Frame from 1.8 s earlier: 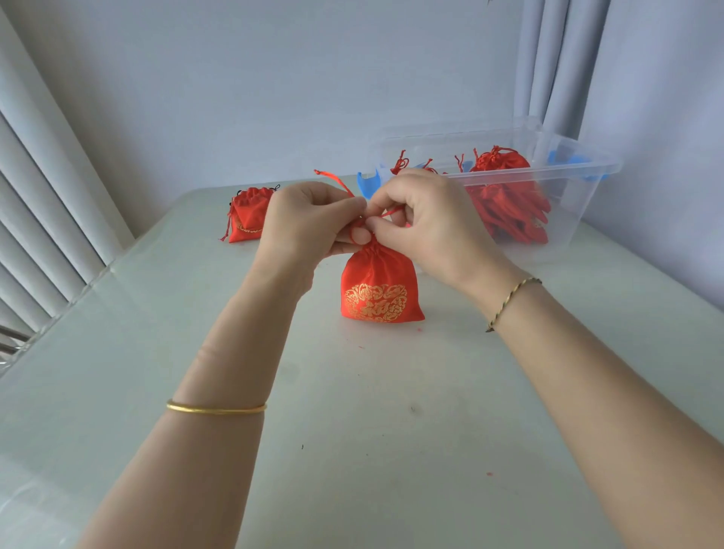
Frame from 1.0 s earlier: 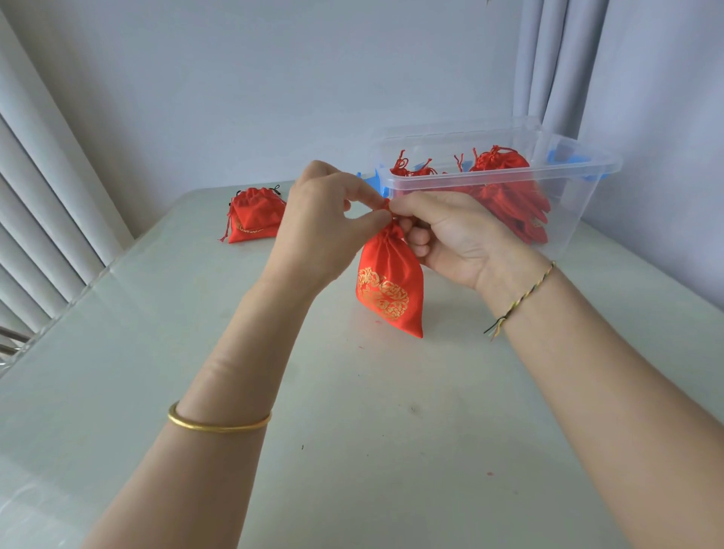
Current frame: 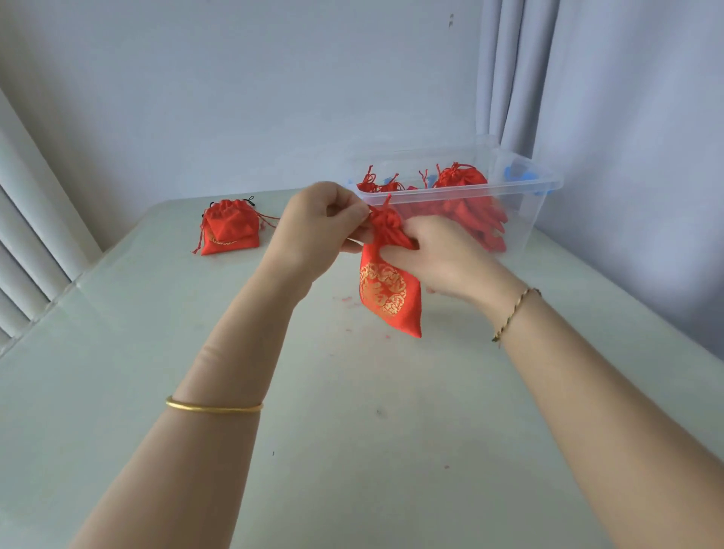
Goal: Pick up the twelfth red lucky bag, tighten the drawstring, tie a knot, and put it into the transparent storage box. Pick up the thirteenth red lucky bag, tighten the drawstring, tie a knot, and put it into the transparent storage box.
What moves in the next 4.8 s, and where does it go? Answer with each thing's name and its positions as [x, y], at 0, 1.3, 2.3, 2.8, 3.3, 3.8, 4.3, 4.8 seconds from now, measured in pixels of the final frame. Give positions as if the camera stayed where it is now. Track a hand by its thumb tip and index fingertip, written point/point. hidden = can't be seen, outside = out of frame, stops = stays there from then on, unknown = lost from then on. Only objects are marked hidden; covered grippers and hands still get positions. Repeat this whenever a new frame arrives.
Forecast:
red drawstring bag with gold emblem: [390, 277] [488, 187] stops
small plain red drawstring bag: [232, 224] [231, 219] [249, 244] [299, 289] [294, 290] [358, 308] [352, 309] [358, 307]
red drawstring bag with gold emblem: [226, 243] [226, 243] [230, 242] [263, 326] [281, 325] stops
pale pink pouch with black drawstring: hidden hidden [232, 208] [263, 251] [273, 257] stops
left hand: [358, 208]/[365, 214] [234, 244]/[241, 229] [259, 241]/[256, 229] [271, 259]/[264, 255] [268, 265]/[268, 260] [346, 276]/[353, 272] [335, 281]/[344, 272] [292, 279]/[295, 283]
right hand: [378, 251]/[395, 263] [295, 229]/[277, 227] [307, 254]/[301, 243] [336, 281]/[330, 271] [352, 291]/[344, 277] [379, 284]/[364, 279] [398, 270]/[397, 289] [421, 256]/[413, 268]

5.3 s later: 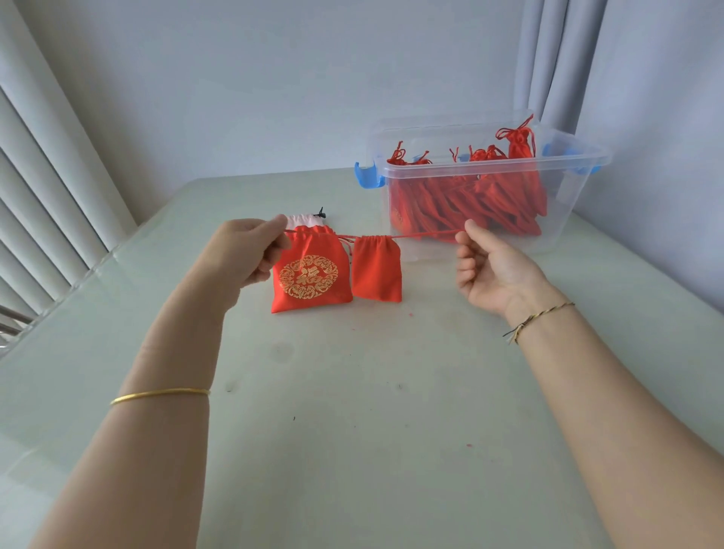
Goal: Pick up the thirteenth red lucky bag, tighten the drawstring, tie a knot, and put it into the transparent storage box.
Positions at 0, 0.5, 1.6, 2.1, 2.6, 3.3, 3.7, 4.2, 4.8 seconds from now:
small plain red drawstring bag: [377, 269] [360, 282] [344, 273] [356, 290] [371, 263] [363, 281] [385, 302] [377, 296] [358, 287]
left hand: [282, 215]/[285, 242] [306, 158]/[322, 181] [356, 218]/[366, 206] [357, 219]/[378, 195] [336, 208]/[347, 218] [361, 227]/[363, 242] [380, 245]/[377, 255] [359, 230]/[365, 237] [347, 229]/[346, 234]
right hand: [462, 221]/[460, 238] [437, 167]/[433, 189] [376, 221]/[377, 246] [361, 228]/[353, 233] [405, 184]/[421, 213] [408, 180]/[417, 206] [401, 179]/[385, 210] [379, 234]/[384, 229] [354, 246]/[352, 239]

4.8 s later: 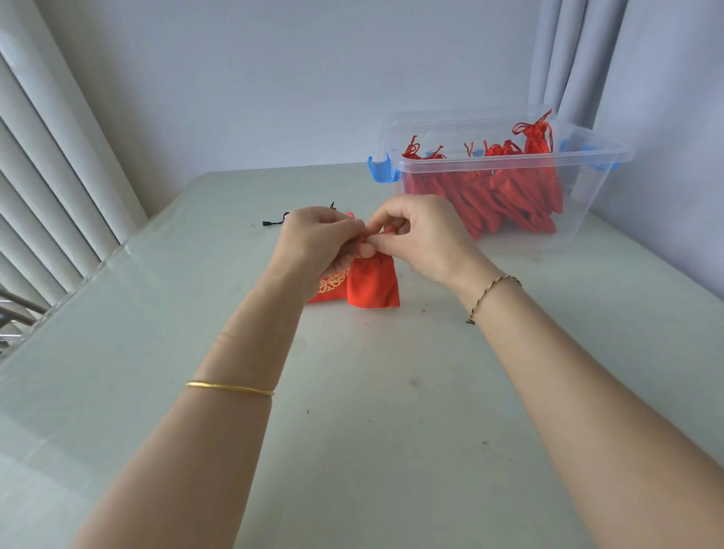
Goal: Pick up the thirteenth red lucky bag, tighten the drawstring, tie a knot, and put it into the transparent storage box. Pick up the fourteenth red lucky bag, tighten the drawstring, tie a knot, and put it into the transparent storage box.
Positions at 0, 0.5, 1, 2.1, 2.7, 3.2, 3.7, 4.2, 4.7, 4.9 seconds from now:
small plain red drawstring bag: [372, 282] [381, 267] [384, 259] [462, 83] [439, 232] stops
red drawstring bag with gold emblem: [331, 284] [331, 284] [331, 284] [331, 284] [337, 265] [335, 264] [340, 255] [392, 258] [384, 258] [381, 258]
left hand: [361, 224]/[361, 228] [365, 213]/[369, 200] [386, 229]/[381, 224] [366, 179]/[378, 176] [329, 246]/[306, 230] [323, 236]/[292, 225] [334, 215]/[334, 217] [379, 224]/[389, 212] [347, 232]/[350, 224] [325, 223]/[328, 221]
right hand: [368, 240]/[366, 233] [388, 224]/[392, 236] [382, 224]/[387, 230] [480, 69]/[479, 86] [473, 121]/[448, 117] [384, 253]/[377, 252] [387, 250]/[384, 232] [431, 227]/[418, 227] [444, 214]/[446, 219] [446, 197]/[445, 209]

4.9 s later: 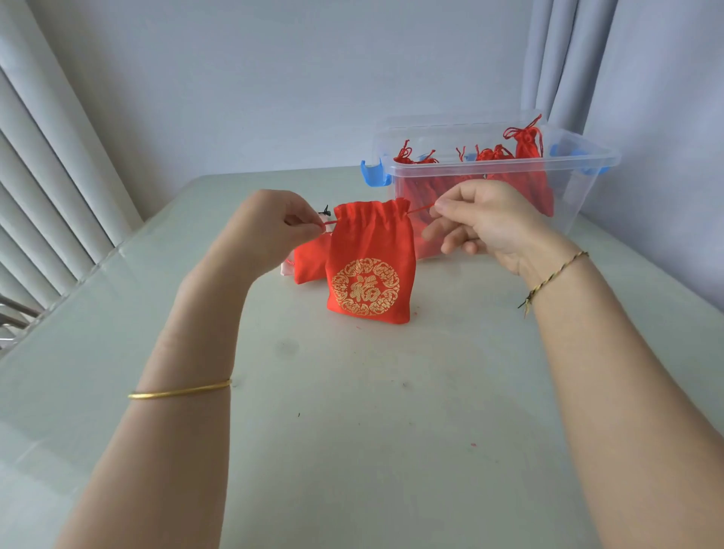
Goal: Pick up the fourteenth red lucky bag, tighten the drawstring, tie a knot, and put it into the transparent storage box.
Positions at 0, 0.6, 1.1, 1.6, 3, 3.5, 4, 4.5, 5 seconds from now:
red drawstring bag with gold emblem: [370, 263] [375, 258] [373, 245] [373, 270] [353, 285] [363, 280] stops
left hand: [318, 227]/[320, 225] [307, 200]/[305, 225] [262, 140]/[272, 177] [385, 182]/[380, 195] [353, 190]/[388, 146] [333, 180]/[346, 204] [351, 180]/[356, 202] [375, 197]/[379, 216] [358, 194]/[361, 204]
right hand: [437, 201]/[436, 213] [444, 187]/[439, 211] [469, 174]/[462, 190] [385, 127]/[377, 163] [362, 194]/[358, 201] [417, 153]/[428, 185] [420, 163]/[422, 187] [390, 187]/[377, 195] [363, 213]/[365, 207]

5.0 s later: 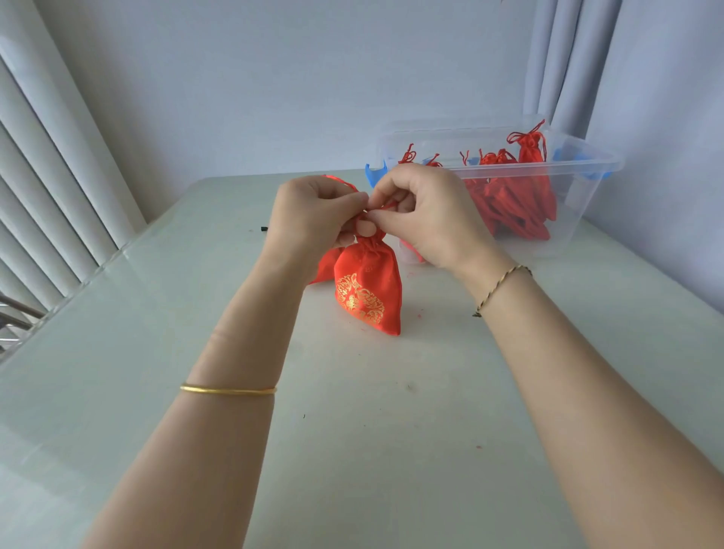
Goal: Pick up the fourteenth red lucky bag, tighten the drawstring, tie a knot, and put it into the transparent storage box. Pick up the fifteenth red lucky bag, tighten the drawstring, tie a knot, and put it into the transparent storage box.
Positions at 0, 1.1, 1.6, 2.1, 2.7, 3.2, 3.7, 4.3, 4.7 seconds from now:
red drawstring bag with gold emblem: [369, 284] [382, 265] [438, 260] [494, 111] [483, 220] stops
small plain red drawstring bag: [325, 267] [325, 267] [325, 267] [325, 267] [328, 253] [326, 248] [360, 264] [369, 267] [371, 275]
left hand: [364, 196]/[367, 207] [356, 197]/[358, 200] [383, 188]/[391, 196] [378, 167]/[392, 173] [327, 264]/[296, 248] [325, 277]/[299, 243] [362, 251]/[361, 240] [358, 247]/[355, 245] [364, 246]/[366, 236]
right hand: [368, 216]/[371, 209] [411, 211]/[417, 211] [399, 230]/[405, 234] [462, 89]/[464, 75] [412, 194]/[403, 193] [363, 260]/[362, 261] [370, 256]/[374, 248] [393, 269]/[386, 270] [385, 273]/[386, 277]

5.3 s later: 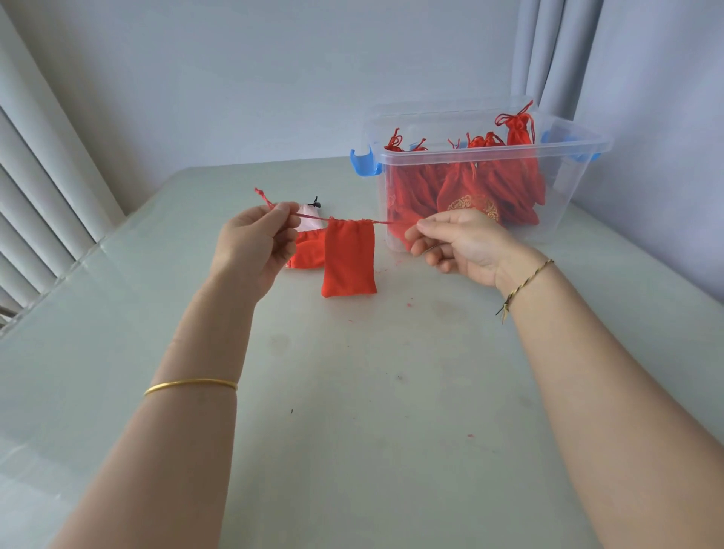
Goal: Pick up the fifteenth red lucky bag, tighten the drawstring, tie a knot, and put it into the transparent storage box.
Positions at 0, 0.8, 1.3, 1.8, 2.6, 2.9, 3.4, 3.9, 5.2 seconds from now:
small plain red drawstring bag: [350, 259] [348, 259] [351, 235] [354, 271] [363, 268] [364, 274] [361, 278] [357, 279] [371, 282]
left hand: [288, 206]/[298, 207] [262, 214]/[279, 227] [239, 193]/[255, 206] [377, 207]/[382, 208] [358, 188]/[371, 188] [369, 214]/[388, 195] [367, 202]/[389, 169] [332, 204]/[337, 209] [371, 223]/[371, 234]
right hand: [415, 224]/[408, 237] [431, 203]/[428, 220] [454, 204]/[452, 207] [374, 129]/[366, 163] [373, 201]/[392, 223] [380, 193]/[374, 211] [361, 219]/[362, 225] [393, 189]/[418, 205] [392, 184]/[383, 202]

